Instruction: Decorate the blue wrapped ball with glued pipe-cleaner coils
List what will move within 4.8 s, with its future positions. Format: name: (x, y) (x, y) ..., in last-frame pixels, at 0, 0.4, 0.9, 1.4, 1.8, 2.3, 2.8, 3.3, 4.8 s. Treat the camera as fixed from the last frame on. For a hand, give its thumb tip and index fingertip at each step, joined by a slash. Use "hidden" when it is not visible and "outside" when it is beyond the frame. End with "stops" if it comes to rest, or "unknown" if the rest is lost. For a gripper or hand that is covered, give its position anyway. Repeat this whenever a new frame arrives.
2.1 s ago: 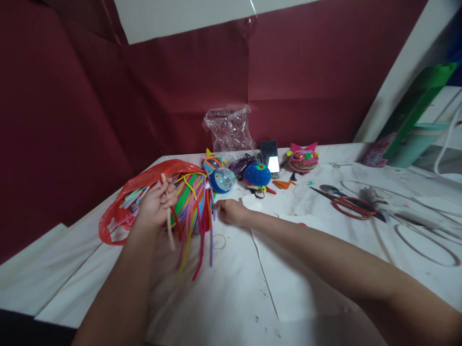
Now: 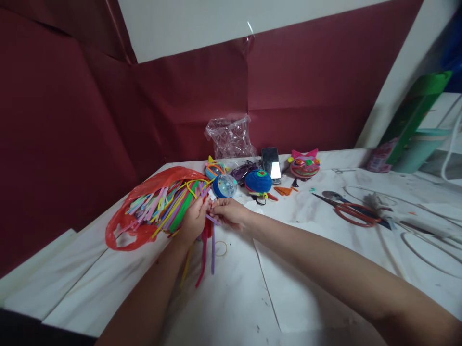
small bunch of red, pink and purple pipe cleaners: (205, 207) (197, 203) (203, 200) (175, 203) (175, 200) (166, 198) (183, 198) (174, 195) hidden
left hand: (208, 202)/(211, 206) (201, 197)/(204, 203) (207, 200)/(207, 211) (181, 199)/(184, 192) (179, 198)/(183, 191) (169, 195)/(173, 188) (181, 199)/(189, 193) (175, 196)/(182, 191) unknown
right hand: (212, 211)/(212, 212) (205, 207)/(203, 209) (210, 197)/(205, 203) (224, 201)/(218, 202) (221, 219)/(215, 223) (213, 226)/(208, 231) (205, 238)/(208, 244) (218, 216)/(216, 221) (204, 230)/(196, 231)

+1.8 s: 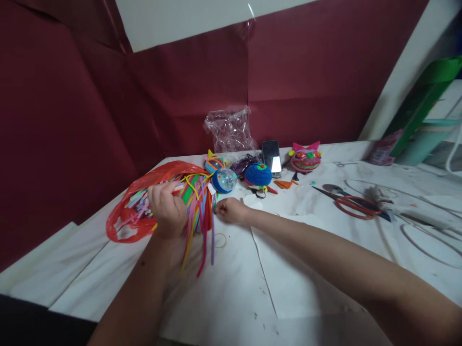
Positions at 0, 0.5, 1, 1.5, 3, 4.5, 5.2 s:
small bunch of red, pink and purple pipe cleaners: (173, 193) (164, 191) (181, 191) (172, 188) hidden (178, 199) (175, 211)
left hand: (177, 191)/(181, 184) (167, 188)/(171, 181) (180, 193)/(187, 187) (173, 190)/(180, 184) unknown
right hand: (221, 212)/(214, 216) (212, 220)/(207, 224) (205, 231)/(207, 236) (218, 209)/(215, 214) (203, 223)/(195, 225) (186, 206)/(187, 214) (218, 202)/(213, 209)

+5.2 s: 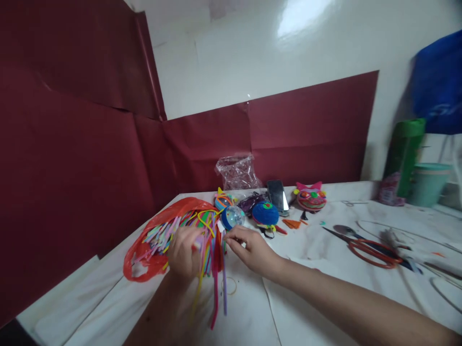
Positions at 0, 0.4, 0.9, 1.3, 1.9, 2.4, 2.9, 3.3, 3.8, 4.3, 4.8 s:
small bunch of red, pink and purple pipe cleaners: (193, 248) (261, 269) (292, 268) (295, 275) (299, 277) (295, 274) (293, 276) (294, 278) (298, 286) (297, 285) (295, 284)
left hand: (197, 246)/(204, 237) (257, 270)/(262, 279) (311, 272)/(301, 284) (308, 278)/(305, 294) (315, 281)/(304, 290) (311, 278)/(304, 292) (307, 277)/(302, 293) (307, 280)/(300, 293) (310, 295)/(302, 309) (301, 288)/(296, 301) (300, 283)/(299, 298)
right hand: (229, 242)/(224, 249) (276, 290)/(275, 280) (306, 277)/(292, 250) (308, 290)/(291, 256) (307, 286)/(290, 258) (305, 277)/(292, 263) (310, 284)/(290, 262) (308, 286)/(291, 259) (306, 291)/(305, 298) (304, 284)/(306, 292) (303, 289)/(307, 297)

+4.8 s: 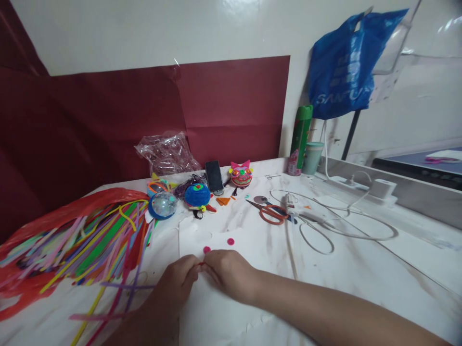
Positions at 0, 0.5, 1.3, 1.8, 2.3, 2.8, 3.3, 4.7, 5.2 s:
orange-handled scissors: (266, 212) (266, 212) (266, 212) (266, 212) (262, 209) (246, 215) (245, 232) (221, 277) (223, 277)
small bunch of red, pink and purple pipe cleaners: (198, 266) (195, 266) (186, 248) (190, 246) (185, 247) (178, 239) (180, 239) (190, 250) (192, 250)
left hand: (199, 265)/(199, 279) (199, 268)/(193, 281) (187, 250)/(185, 262) (191, 251)/(187, 263) (188, 250)/(185, 262) (178, 242)/(181, 249) (181, 243)/(183, 250) (191, 255)/(191, 266) (195, 256)/(194, 268)
right hand: (204, 268)/(209, 274) (210, 262)/(218, 273) (218, 249)/(215, 253) (267, 197)/(265, 201) (263, 213)/(265, 208) (243, 215)/(243, 211) (235, 234)/(238, 230) (209, 280)/(214, 274) (210, 278)/(216, 274)

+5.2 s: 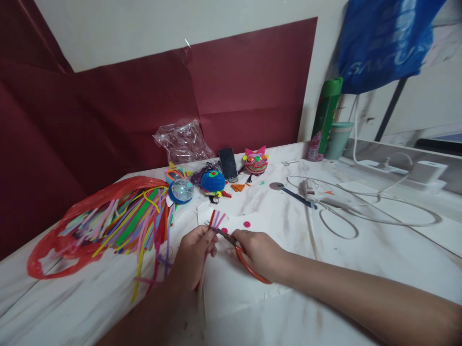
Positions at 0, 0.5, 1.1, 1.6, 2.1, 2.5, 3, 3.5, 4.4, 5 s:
small bunch of red, pink and purple pipe cleaners: (212, 227) (213, 229) (215, 229) (216, 230) (216, 230) (217, 231) (218, 232) (218, 234) (215, 241) (183, 225)
short red pipe-cleaner piece: hidden hidden hidden hidden hidden hidden hidden hidden (223, 224) (228, 241)
left hand: (215, 232)/(215, 242) (216, 234)/(216, 242) (217, 235)/(216, 246) (219, 235)/(217, 246) (219, 236)/(218, 244) (218, 237)/(220, 246) (220, 238)/(221, 246) (218, 241)/(223, 245) (221, 244)/(224, 248) (191, 219)/(193, 223)
right hand: (229, 251)/(234, 249) (228, 253)/(234, 249) (227, 254)/(232, 248) (228, 254)/(233, 249) (228, 255)/(232, 248) (228, 254)/(232, 248) (228, 255)/(235, 254) (230, 253)/(236, 252) (233, 252)/(235, 249) (248, 263)/(243, 258)

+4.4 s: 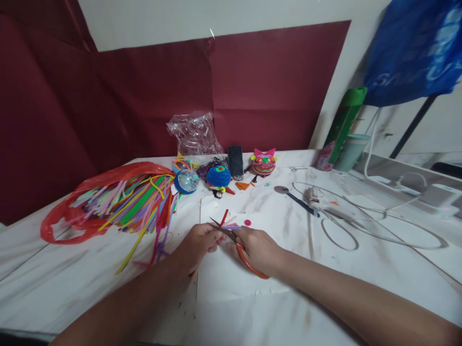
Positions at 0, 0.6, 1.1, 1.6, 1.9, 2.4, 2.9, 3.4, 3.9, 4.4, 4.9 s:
orange-handled scissors: (240, 248) (241, 252) (290, 206) (294, 215) stops
small bunch of red, pink and purple pipe cleaners: (217, 232) (186, 212) (205, 222) (206, 223) (206, 223) (206, 225) stops
short purple pipe-cleaner piece: (231, 227) (231, 227) (231, 227) (231, 227) (231, 227) (222, 234) (220, 225) (222, 230) (220, 227) (219, 237) (234, 259)
short red pipe-cleaner piece: (224, 217) (228, 234) (228, 234) (228, 234) (228, 234) hidden hidden hidden hidden hidden hidden
left hand: (222, 235)/(224, 240) (195, 208)/(196, 213) (213, 220)/(209, 229) (213, 223)/(213, 230) (211, 224)/(210, 233) (210, 222)/(209, 232) (217, 224)/(214, 232) (220, 226)/(217, 235) stops
right hand: (232, 245)/(233, 243) (244, 257)/(240, 252) (287, 206)/(288, 201) (286, 207)/(283, 203) (233, 231)/(231, 233) (223, 235)/(226, 239) (213, 227)/(221, 235) (217, 233)/(223, 255) (219, 234)/(224, 252) (216, 251)/(214, 225) (216, 251)/(215, 222)

